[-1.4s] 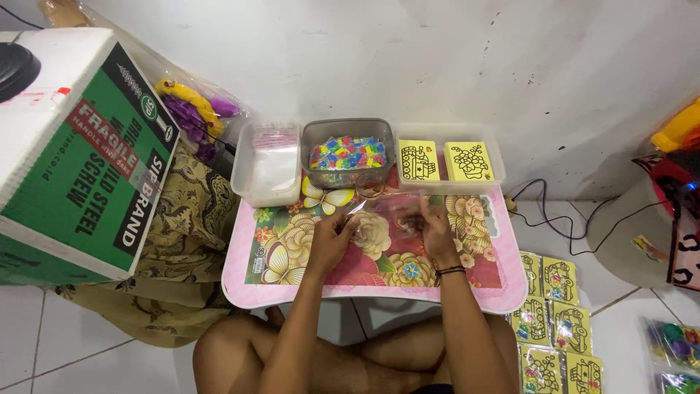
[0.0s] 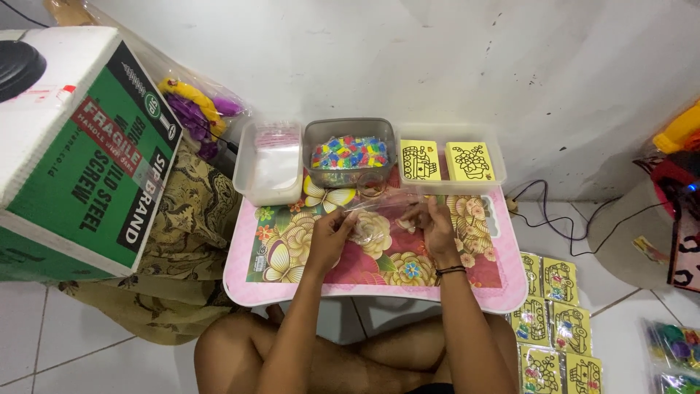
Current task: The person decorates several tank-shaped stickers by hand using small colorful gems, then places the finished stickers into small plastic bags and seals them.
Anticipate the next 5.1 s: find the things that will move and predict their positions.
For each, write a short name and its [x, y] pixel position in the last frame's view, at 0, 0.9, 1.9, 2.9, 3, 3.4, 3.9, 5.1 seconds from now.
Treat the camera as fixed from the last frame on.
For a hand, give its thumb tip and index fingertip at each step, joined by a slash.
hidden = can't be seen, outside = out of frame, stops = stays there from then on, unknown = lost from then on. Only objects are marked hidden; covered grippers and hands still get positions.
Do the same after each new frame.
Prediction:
clear plastic bag: [386, 213] [361, 206] [359, 206] [366, 209] [369, 208] [372, 200] [376, 204] [379, 208]
yellow sticker card with flower drawing: [469, 161] [469, 161] [466, 155] [430, 190] [435, 196] [436, 191] [446, 188] [444, 193]
left hand: [357, 216]/[358, 228] [330, 207]/[333, 217] [327, 208]/[333, 213] [335, 209]/[341, 218] [336, 209]/[340, 217] [337, 208]/[343, 217] [340, 210]/[347, 221] [345, 212]/[351, 222]
right hand: [434, 196]/[404, 218] [455, 174]/[447, 183] [446, 171]/[455, 168] [459, 202]/[451, 183] [452, 204]/[454, 189] [440, 206]/[461, 187] [437, 209]/[457, 193] [457, 197]/[478, 193]

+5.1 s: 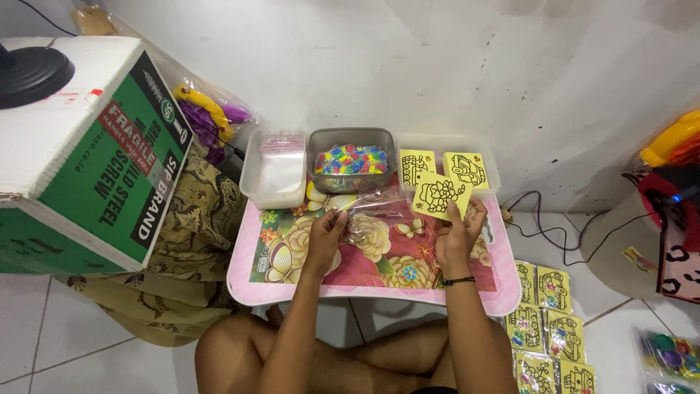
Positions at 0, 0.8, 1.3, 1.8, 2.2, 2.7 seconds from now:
yellow sticker card with flower drawing: [441, 196] [432, 201] [430, 203] [424, 207] [418, 208] [411, 210]
right hand: [454, 200]/[474, 197] [460, 205]/[464, 201] [459, 205]/[462, 200] [455, 204]/[458, 200] [450, 205]/[452, 199] [424, 209]/[439, 196]

